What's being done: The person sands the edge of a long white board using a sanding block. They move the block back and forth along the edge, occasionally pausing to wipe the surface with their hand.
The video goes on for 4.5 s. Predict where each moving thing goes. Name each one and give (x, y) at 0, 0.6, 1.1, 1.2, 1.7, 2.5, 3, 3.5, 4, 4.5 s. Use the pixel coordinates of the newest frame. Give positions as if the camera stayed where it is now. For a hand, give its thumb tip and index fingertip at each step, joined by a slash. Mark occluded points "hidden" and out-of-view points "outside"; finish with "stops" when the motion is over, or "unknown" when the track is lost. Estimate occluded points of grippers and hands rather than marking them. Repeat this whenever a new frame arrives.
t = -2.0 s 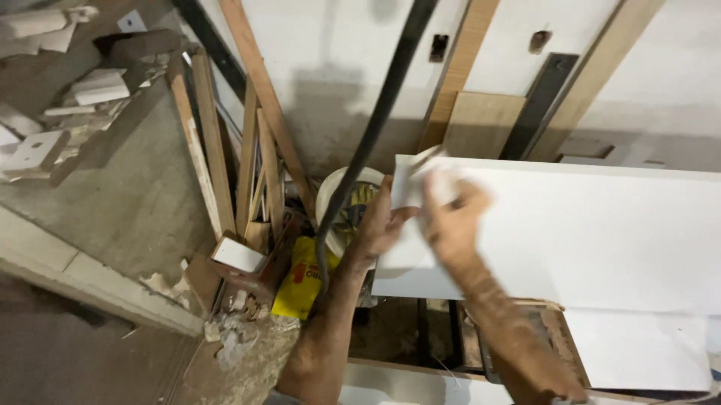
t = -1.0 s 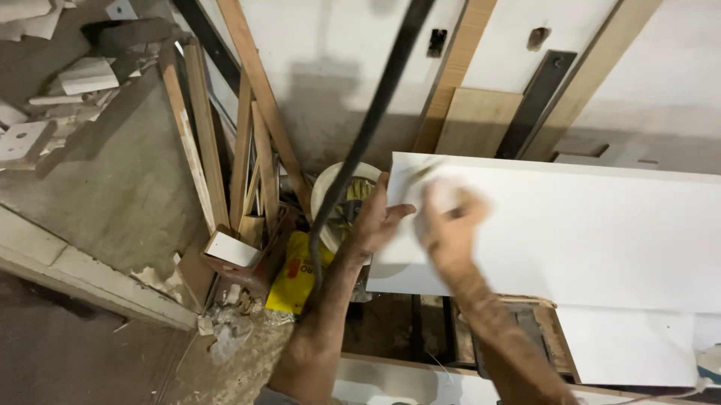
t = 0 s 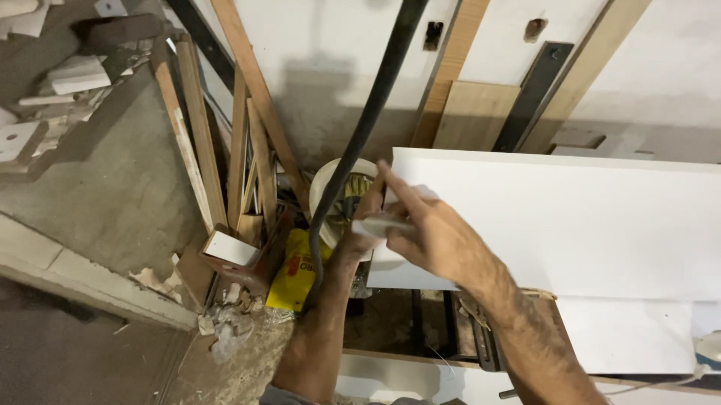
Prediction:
small white sanding block: (381, 227) (400, 233) (365, 232) (366, 239) (378, 225) (405, 227) (398, 230) (456, 230) (443, 242) (522, 236)
long white board: (561, 227) (551, 223) (551, 223) (551, 222) (555, 226) (553, 225) (555, 228) (562, 229) (576, 233) (603, 238)
left hand: (414, 213)/(399, 168) (407, 216)/(400, 191) (390, 219)/(397, 205) (389, 218)/(392, 208) (378, 209)/(394, 202) (402, 222)/(399, 211) (400, 224)/(398, 205) (406, 228)/(399, 209) stops
right hand: (389, 241)/(379, 169) (406, 244)/(399, 174) (369, 243)/(356, 175) (375, 253)/(370, 182) (386, 236)/(405, 159) (413, 234)/(424, 164) (405, 238)/(408, 165) (458, 243)/(491, 175) (448, 258)/(475, 190) (520, 252)/(568, 180)

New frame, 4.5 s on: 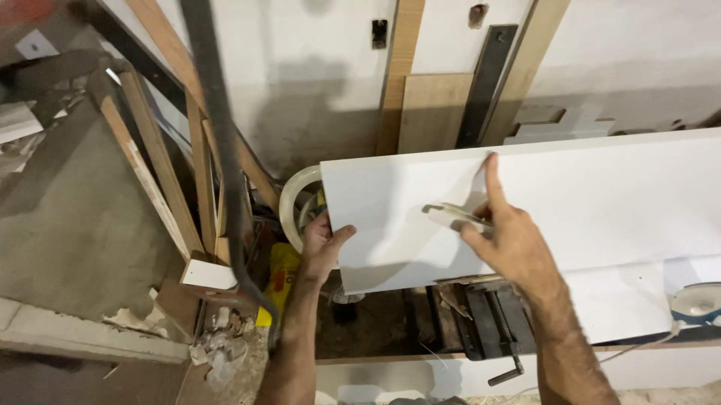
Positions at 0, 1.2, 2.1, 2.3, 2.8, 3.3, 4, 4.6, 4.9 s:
small white sanding block: (460, 218) (528, 301) (575, 353) (583, 352) (602, 213) (620, 154) (673, 116) (712, 101) (561, 169)
long white board: (539, 207) (600, 203) (658, 205) (661, 201) (663, 200) (634, 196) (627, 191) (619, 191) (621, 189)
left hand: (356, 230)/(348, 213) (486, 156)/(467, 161) (590, 149)/(577, 158) (608, 145)/(598, 153) (499, 92)/(487, 105) (468, 120)/(451, 140) (484, 117)/(459, 139) (477, 116)/(455, 142) (474, 118)/(453, 143)
right hand: (459, 234)/(492, 159) (540, 311)/(541, 267) (587, 362)/(584, 325) (596, 362)/(592, 327) (628, 220)/(608, 218) (604, 166)/(621, 145) (649, 144)/(677, 109) (678, 120)/outside (548, 185)/(556, 163)

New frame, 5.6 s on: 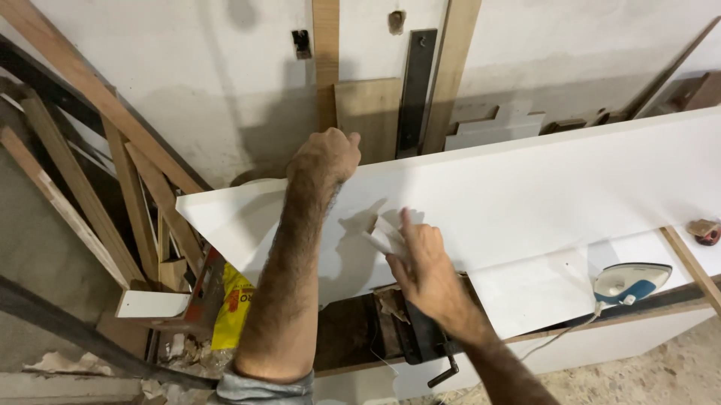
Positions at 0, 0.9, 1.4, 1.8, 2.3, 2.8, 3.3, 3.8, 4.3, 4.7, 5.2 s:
small white sanding block: (388, 237) (589, 240) (417, 154) (501, 172) (557, 150) (481, 182) (505, 153) (534, 148) (552, 176) (507, 187) (502, 223)
long white board: (490, 206) (490, 206) (503, 206) (530, 204) (508, 201) (523, 188) (540, 187) (581, 180) (626, 170) (609, 179) (625, 177)
left hand: (352, 137)/(341, 160) (346, 137)/(333, 163) (348, 143)/(333, 166) (351, 141)/(332, 164) (351, 143)/(332, 167) (347, 146)/(330, 174) (349, 141)/(329, 172) (352, 143)/(336, 167) (342, 140)/(325, 169) (355, 140)/(339, 169) (358, 138)/(341, 155)
right hand: (391, 256)/(403, 212) (569, 232)/(643, 194) (413, 167)/(405, 154) (493, 183)/(501, 162) (551, 166)/(563, 139) (471, 187)/(476, 175) (496, 175)/(504, 153) (521, 163)/(539, 153) (542, 184)/(550, 165) (505, 198)/(519, 201) (504, 239)/(515, 166)

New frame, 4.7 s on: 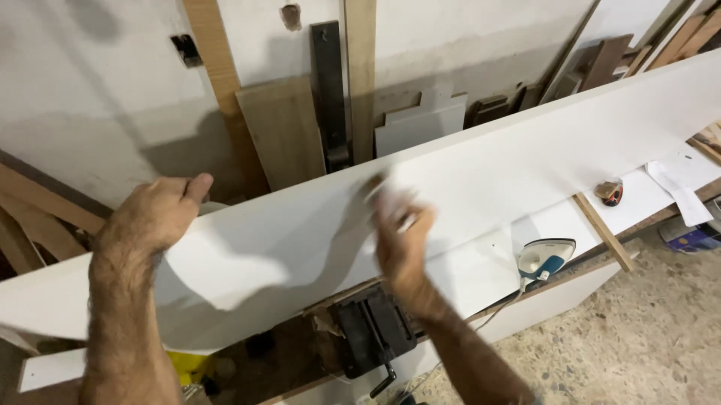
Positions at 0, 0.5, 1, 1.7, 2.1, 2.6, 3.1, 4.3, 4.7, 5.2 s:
small white sanding block: (385, 198) (384, 237) (445, 212) (458, 151) (475, 130) (484, 124) (486, 118) (500, 106) (430, 114) (568, 94)
long white board: (464, 187) (477, 183) (460, 188) (509, 168) (523, 150) (535, 144) (538, 139) (529, 144) (534, 146) (529, 158)
left hand: (197, 178)/(195, 209) (199, 175)/(194, 193) (194, 176)/(192, 195) (297, 129)/(281, 141) (352, 129)/(331, 147) (358, 125)/(335, 153) (361, 124)/(337, 152) (353, 122)/(335, 151) (360, 125)/(335, 155) (363, 116)/(344, 131)
right hand: (383, 211)/(400, 210) (392, 251)/(385, 178) (447, 221)/(464, 135) (442, 173)/(443, 130) (464, 148)/(472, 115) (481, 112)/(469, 131) (478, 110)/(483, 115) (495, 99)/(517, 110) (416, 140)/(420, 111) (545, 113)/(574, 83)

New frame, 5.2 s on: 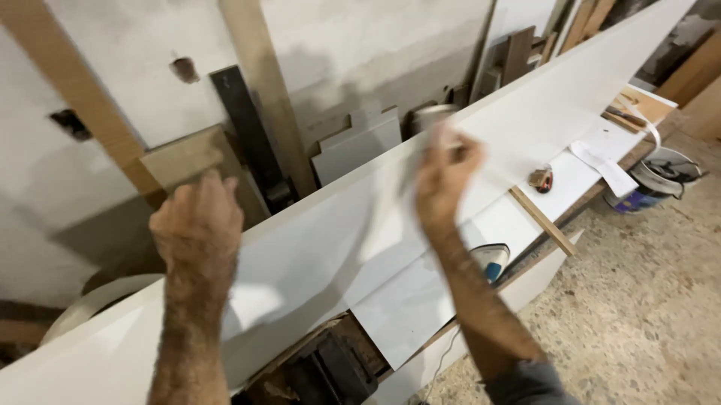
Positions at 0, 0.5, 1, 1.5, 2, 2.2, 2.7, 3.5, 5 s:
small white sanding block: (438, 129) (459, 119) (473, 118) (460, 110) (553, 36) (470, 91) (520, 61) (433, 155) (430, 109)
long white board: (417, 198) (418, 195) (427, 191) (442, 173) (439, 169) (435, 172) (442, 169) (417, 183) (467, 167)
left hand: (229, 188)/(216, 205) (313, 149)/(303, 181) (314, 150)/(306, 185) (322, 146)/(307, 182) (321, 146)/(308, 180) (327, 144)/(316, 178) (331, 143)/(319, 177) (322, 145)/(314, 175) (319, 150)/(311, 170)
right hand: (426, 148)/(438, 121) (453, 133)/(457, 102) (466, 136)/(469, 103) (458, 95)/(443, 133) (539, 53)/(556, 20) (455, 104)/(461, 76) (508, 77)/(521, 43) (425, 144)/(422, 182) (410, 111)/(420, 117)

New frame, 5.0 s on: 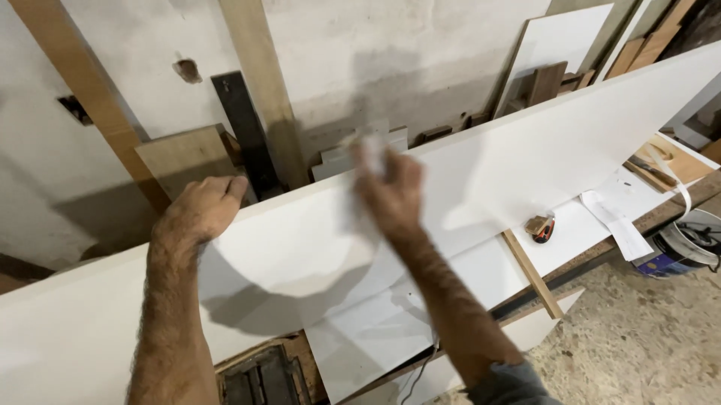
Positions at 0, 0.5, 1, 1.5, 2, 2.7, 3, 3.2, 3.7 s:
small white sanding block: (373, 155) (315, 162) (428, 152) (470, 154) (494, 102) (402, 145) (458, 119) (442, 130) (442, 131)
long white board: (394, 225) (401, 217) (403, 219) (402, 216) (403, 209) (388, 213) (392, 212) stops
left hand: (238, 184)/(239, 200) (238, 185)/(236, 197) (245, 180)/(236, 195) (306, 151)/(294, 181) (307, 151)/(294, 174) (306, 142)/(291, 178) (328, 143)/(312, 151) (367, 182)/(334, 148) (360, 208)/(334, 180)
right hand: (347, 155)/(365, 161) (309, 187)/(295, 163) (414, 159)/(445, 144) (459, 165)/(459, 142) (476, 116)/(493, 87) (394, 162)/(396, 137) (452, 133)/(459, 106) (431, 139)/(434, 116) (435, 136)/(451, 137)

